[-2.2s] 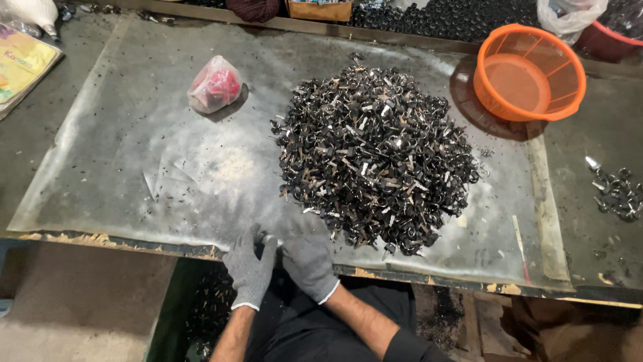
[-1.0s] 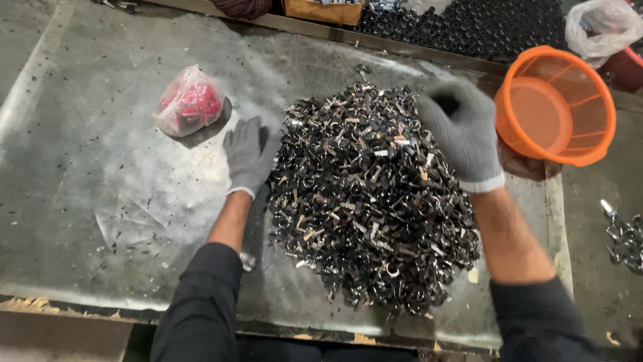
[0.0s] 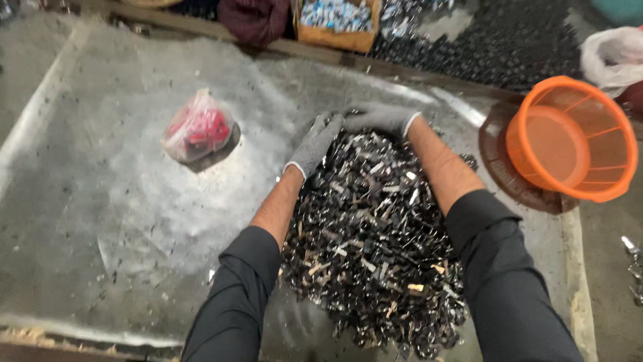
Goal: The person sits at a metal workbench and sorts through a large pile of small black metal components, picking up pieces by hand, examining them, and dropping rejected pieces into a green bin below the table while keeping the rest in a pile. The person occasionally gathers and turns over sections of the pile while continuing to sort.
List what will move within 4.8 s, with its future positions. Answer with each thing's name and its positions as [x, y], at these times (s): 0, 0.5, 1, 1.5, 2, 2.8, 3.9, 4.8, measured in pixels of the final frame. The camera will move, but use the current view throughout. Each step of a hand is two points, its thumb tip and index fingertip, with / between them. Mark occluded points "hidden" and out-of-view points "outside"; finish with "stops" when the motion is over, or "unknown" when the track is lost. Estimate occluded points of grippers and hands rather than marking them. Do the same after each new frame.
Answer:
pile of black-headed keys on rings: [374, 236] [386, 232] [383, 230] [384, 230] [390, 232] [392, 233] [383, 228] [387, 245]
left hand: [345, 109]/[338, 104] [408, 160]/[395, 120] [436, 264]/[447, 192] [321, 121]/[300, 109] [376, 111]/[357, 99] [412, 97]/[402, 112] [356, 107]/[339, 102] [419, 109]/[415, 123]
right hand: [337, 127]/[335, 112] [391, 181]/[396, 128] [458, 238]/[477, 192] [482, 190]/[507, 172] [429, 112]/[429, 113] [406, 125]/[396, 87] [421, 122]/[428, 113] [389, 135]/[388, 124]

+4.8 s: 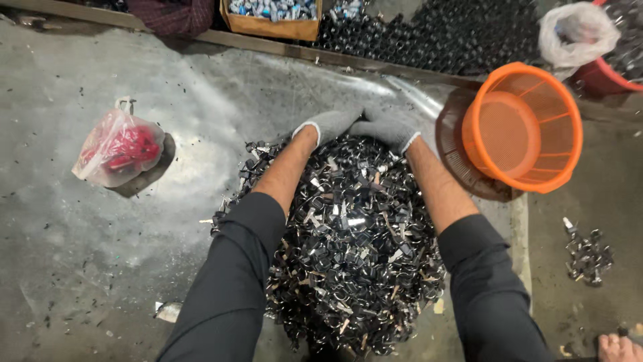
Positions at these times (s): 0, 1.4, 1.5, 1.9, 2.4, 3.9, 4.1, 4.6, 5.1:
pile of black-headed keys on rings: [347, 241] [345, 234] [344, 234] [345, 239] [352, 238] [351, 248] [355, 251] [365, 246] [345, 248]
left hand: [371, 102]/[370, 114] [348, 274]/[349, 236] [346, 282]/[348, 246] [347, 293]/[331, 235] [342, 168]/[333, 147] [440, 243]/[434, 198] [400, 282]/[419, 219] [382, 270]/[382, 219] [401, 149]/[392, 126]
right hand: [341, 132]/[342, 116] [352, 297]/[363, 267] [350, 299]/[359, 275] [351, 309]/[362, 271] [453, 255]/[474, 240] [413, 249]/[452, 205] [365, 280]/[395, 242] [392, 309]/[402, 284] [460, 199]/[471, 188]

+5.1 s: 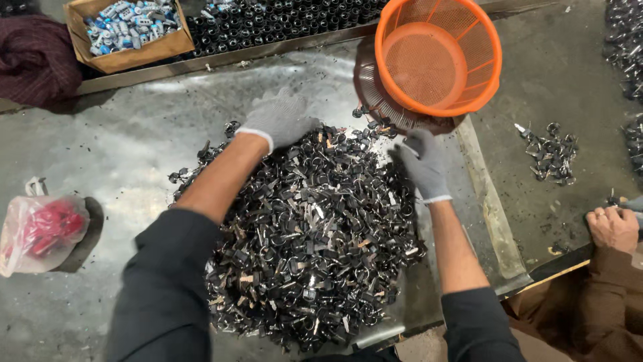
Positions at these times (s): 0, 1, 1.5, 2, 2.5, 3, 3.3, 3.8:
pile of black-headed keys on rings: [306, 236] [295, 236] [284, 237] [273, 233] [294, 229] [296, 231] [291, 230] [297, 228]
left hand: [319, 122]/[305, 101] [331, 151]/[329, 137] [298, 280]/[305, 230] [278, 276]/[262, 225] [156, 229]/[146, 223] [175, 231]/[160, 226] [176, 227]/[165, 228] [176, 224]/[168, 224]
right hand: [401, 147]/[409, 132] [321, 181]/[321, 135] [308, 287]/[300, 255] [341, 241]/[351, 240] [343, 103]/[353, 88] [282, 139]/[289, 130] [332, 170]/[327, 166] [345, 150]/[341, 145]

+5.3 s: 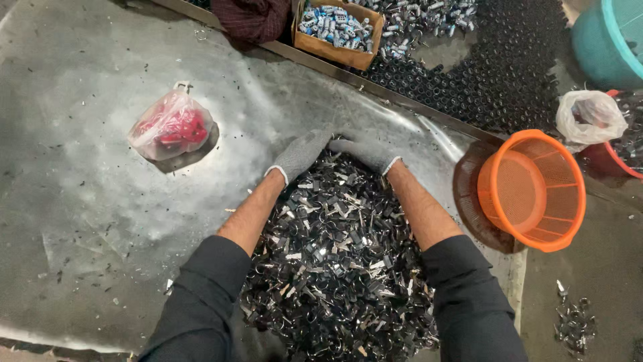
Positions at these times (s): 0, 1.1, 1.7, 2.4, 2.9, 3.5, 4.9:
pile of black-headed keys on rings: [337, 256] [354, 259] [334, 261] [347, 270] [344, 271] [359, 267] [357, 262]
left hand: [333, 129]/[330, 130] [291, 226]/[278, 203] [269, 171]/[246, 157] [287, 187]/[282, 172] [393, 282]/[383, 244] [421, 299]/[419, 238] [297, 175]/[296, 162]
right hand: [326, 142]/[321, 132] [439, 190]/[440, 176] [286, 155]/[303, 134] [308, 226]/[296, 176] [376, 298]/[386, 259] [404, 306]/[439, 277] [440, 310]/[459, 302]

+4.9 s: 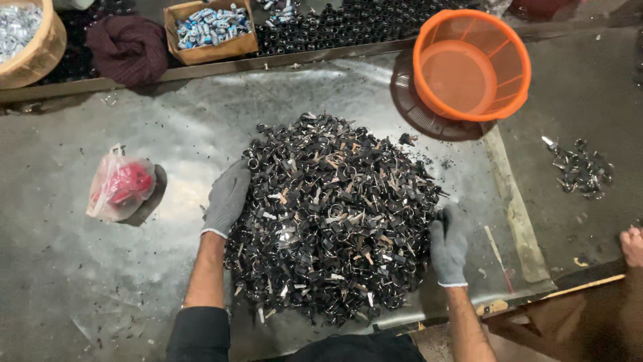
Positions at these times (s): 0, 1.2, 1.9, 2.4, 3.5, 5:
small knife with tape-wrapped handle: hidden [230, 315] [339, 338] [339, 329] [340, 348] [312, 299]
left hand: [245, 172]/[244, 162] [215, 311]/[206, 302] [316, 339]/[303, 312] [311, 308]/[305, 288] outside/[319, 353] [294, 318]/[294, 303]
right hand: [438, 222]/[453, 206] [431, 281]/[442, 269] [342, 343]/[343, 329] [332, 335]/[330, 318] outside/[325, 341] [318, 315]/[318, 306]

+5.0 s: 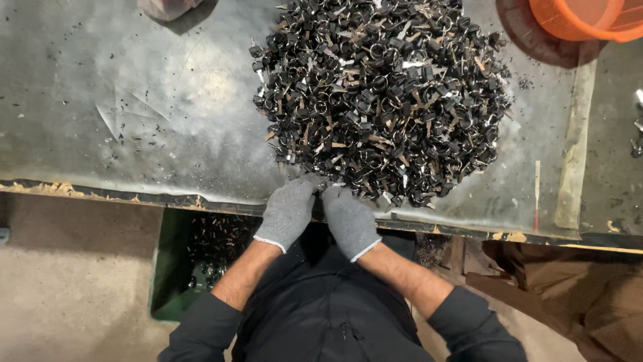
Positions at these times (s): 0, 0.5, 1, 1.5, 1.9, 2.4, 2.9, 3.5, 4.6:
small knife with tape-wrapped handle: [332, 189] [324, 197] [325, 196] [325, 199] [325, 202] [323, 201] [315, 219] [323, 206] hidden
left hand: [312, 196]/[317, 183] [307, 200]/[309, 192] [311, 202]/[310, 194] [305, 205]/[313, 186] [310, 203]/[304, 198] [311, 208]/[305, 208] [301, 194]/[305, 180] [307, 203]/[305, 187] [302, 207]/[310, 188]
right hand: [333, 204]/[336, 197] [322, 203]/[331, 194] [323, 207]/[329, 193] [324, 203]/[328, 194] [328, 211]/[332, 193] [322, 211]/[329, 199] [318, 230]/[319, 220] [322, 217]/[329, 201] [323, 209]/[325, 201]

